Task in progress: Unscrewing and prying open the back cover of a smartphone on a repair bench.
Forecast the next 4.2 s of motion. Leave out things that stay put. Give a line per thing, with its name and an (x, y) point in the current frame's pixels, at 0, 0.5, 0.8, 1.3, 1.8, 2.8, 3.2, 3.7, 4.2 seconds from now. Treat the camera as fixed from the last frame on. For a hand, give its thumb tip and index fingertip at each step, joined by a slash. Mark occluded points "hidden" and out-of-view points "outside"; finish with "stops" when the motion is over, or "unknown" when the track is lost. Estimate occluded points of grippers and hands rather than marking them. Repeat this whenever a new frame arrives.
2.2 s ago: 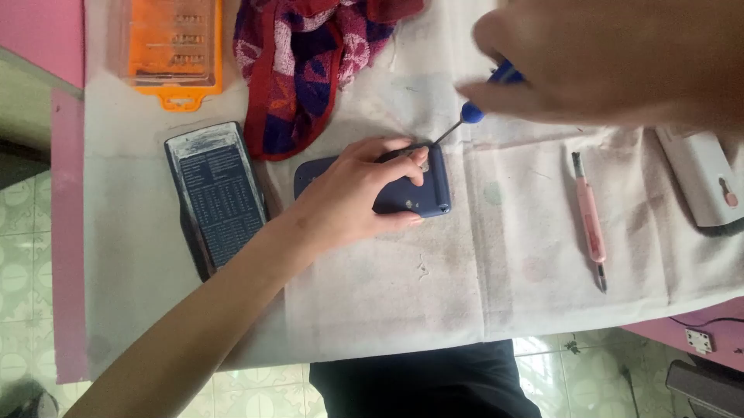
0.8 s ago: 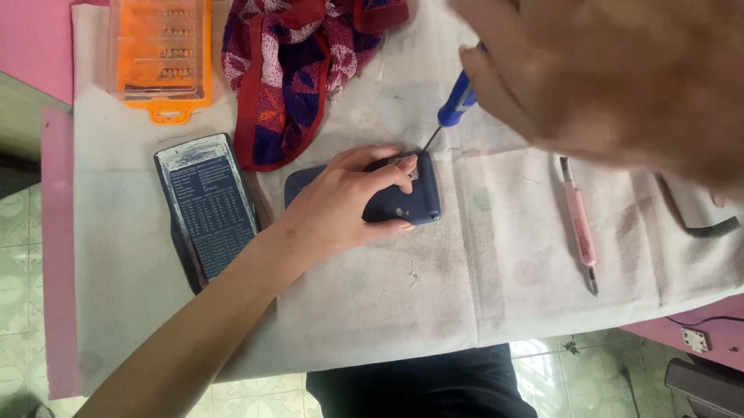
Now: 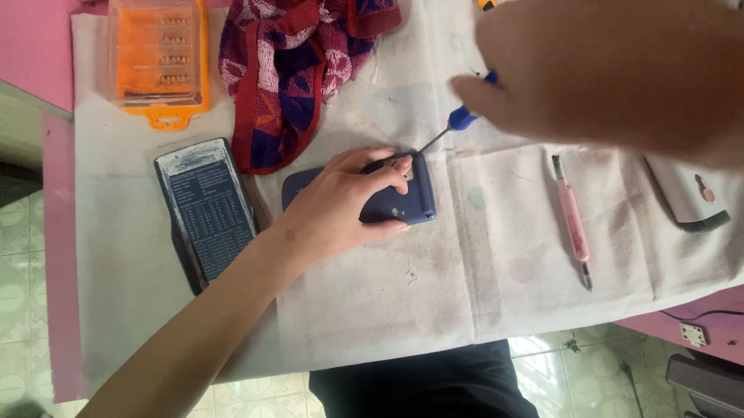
blue-handled screwdriver: (467, 113) (427, 128) (451, 134) (422, 139) (478, 108) (412, 146) (426, 127) (472, 104) (458, 127)
right hand: (462, 98)/(532, 78) (457, 66)/(486, 97) (440, 112)/(516, 116) (450, 89)/(479, 100) (451, 135)/(530, 112) (422, 81)/(430, 101) (420, 125)/(454, 71) (512, 97)/(486, 64) (519, 110)/(525, 99)

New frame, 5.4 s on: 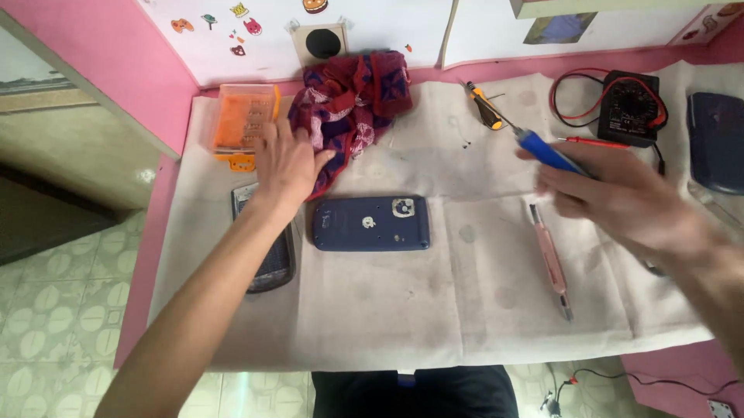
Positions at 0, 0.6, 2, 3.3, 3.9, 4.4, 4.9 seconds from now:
blue-handled screwdriver: (537, 146) hidden hidden (553, 159) (511, 171) (472, 182) (460, 184)
red and purple patterned towel: (346, 113) (367, 59) (382, 78) (368, 120) stops
left hand: (331, 150)/(300, 131) (336, 40)/(350, 22) (319, 26)/(315, 28) (395, 220)/(416, 185) (409, 248)/(416, 199) (407, 240)/(414, 196) (407, 242)/(414, 198)
right hand: (540, 168)/(515, 157) (347, 37)/(362, 4) unknown

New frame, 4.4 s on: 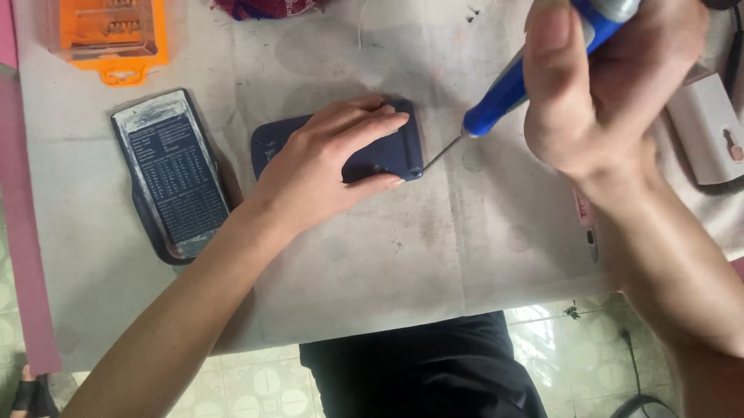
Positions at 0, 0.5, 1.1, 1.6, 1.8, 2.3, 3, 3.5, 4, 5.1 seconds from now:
blue-handled screwdriver: (506, 95) (489, 102) (484, 128) (470, 132) (476, 131) (473, 136) (472, 138) (469, 165) (460, 152) (479, 199)
right hand: (550, 1)/(600, 47) (522, 21)/(528, 28) (488, 53)/(507, 59) (475, 57)/(490, 66) (491, 43)/(512, 57) (482, 55)/(504, 66) (482, 70)/(495, 69) (508, 140)/(458, 78) (411, 148)/(580, 113) (524, 188)/(464, 99)

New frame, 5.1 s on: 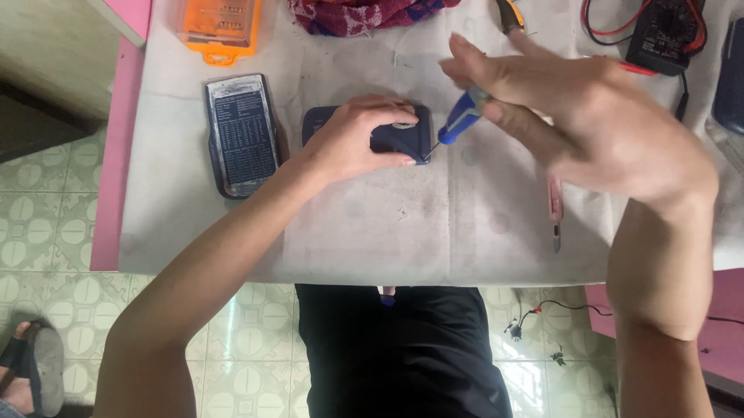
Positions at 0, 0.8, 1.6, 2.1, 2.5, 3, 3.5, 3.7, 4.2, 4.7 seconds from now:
blue-handled screwdriver: (457, 121) (459, 132) (464, 122) (475, 96) (457, 129) (467, 134) (467, 123) (461, 123) (455, 114) (470, 118)
left hand: (410, 164)/(417, 120) (408, 163)/(416, 120) (442, 175)/(453, 114) (471, 124)/(470, 93) (490, 155)/(469, 91) (484, 152)/(484, 84) (476, 144)/(478, 88) (471, 142)/(467, 128) (447, 140)/(451, 126) (414, 143)/(424, 123)
right hand: (482, 117)/(452, 58) (483, 120)/(492, 87) (450, 68)/(557, 109) (494, 121)/(462, 18) (430, 106)/(527, 113) (461, 128)/(515, 109) (476, 110)/(529, 99) (453, 98)/(524, 99) (478, 123)/(439, 96) (484, 96)/(558, 81)

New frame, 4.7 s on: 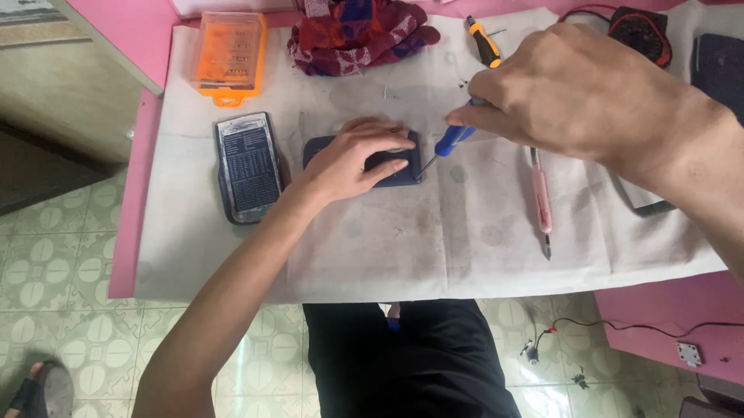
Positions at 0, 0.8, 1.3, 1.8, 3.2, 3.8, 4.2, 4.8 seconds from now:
blue-handled screwdriver: (451, 139) (446, 142) (443, 144) (434, 163) hidden (422, 176) (428, 178) (569, 48)
left hand: (405, 165)/(413, 147) (399, 162)/(399, 152) (397, 162)/(399, 152) (400, 163)/(397, 155) (399, 166)/(395, 156) (398, 163)/(387, 157) (400, 166)/(388, 161) (399, 160)/(394, 149)
right hand: (461, 120)/(525, 103) (455, 141)/(446, 160) (444, 160)/(483, 143) (470, 125)/(477, 144) (455, 144)/(466, 156) (443, 165)/(460, 159) (434, 175)/(477, 148) (530, 89)/(534, 64)

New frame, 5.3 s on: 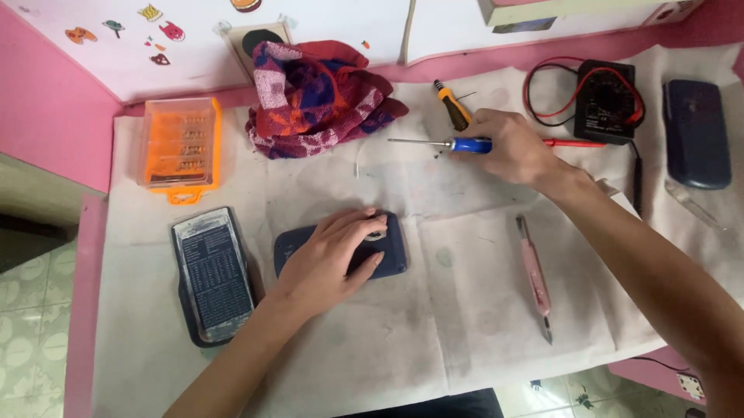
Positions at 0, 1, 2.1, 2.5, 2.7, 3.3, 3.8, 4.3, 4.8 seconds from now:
blue-handled screwdriver: (460, 145) (441, 174) (427, 195) (458, 204) (484, 175) (593, 123) (515, 165) (480, 179) (481, 155)
dark blue calculator with stickers: (341, 248) (353, 264) (336, 297) (326, 294) (323, 290) (321, 297) (297, 303) (269, 291) (314, 318)
left hand: (377, 256)/(382, 228) (387, 264)/(377, 227) (356, 298)/(346, 271) (357, 316)/(346, 263) (348, 326)/(353, 273) (347, 330)/(346, 273) (308, 329)/(293, 261) (262, 296)/(252, 242) (321, 327)/(351, 315)
right hand: (457, 157)/(453, 143) (430, 197)/(432, 184) (427, 215)/(424, 210) (458, 217)/(461, 204) (477, 188)/(480, 185) (572, 141)/(581, 148) (505, 191)/(509, 183) (480, 190)/(488, 183) (482, 173)/(490, 167)

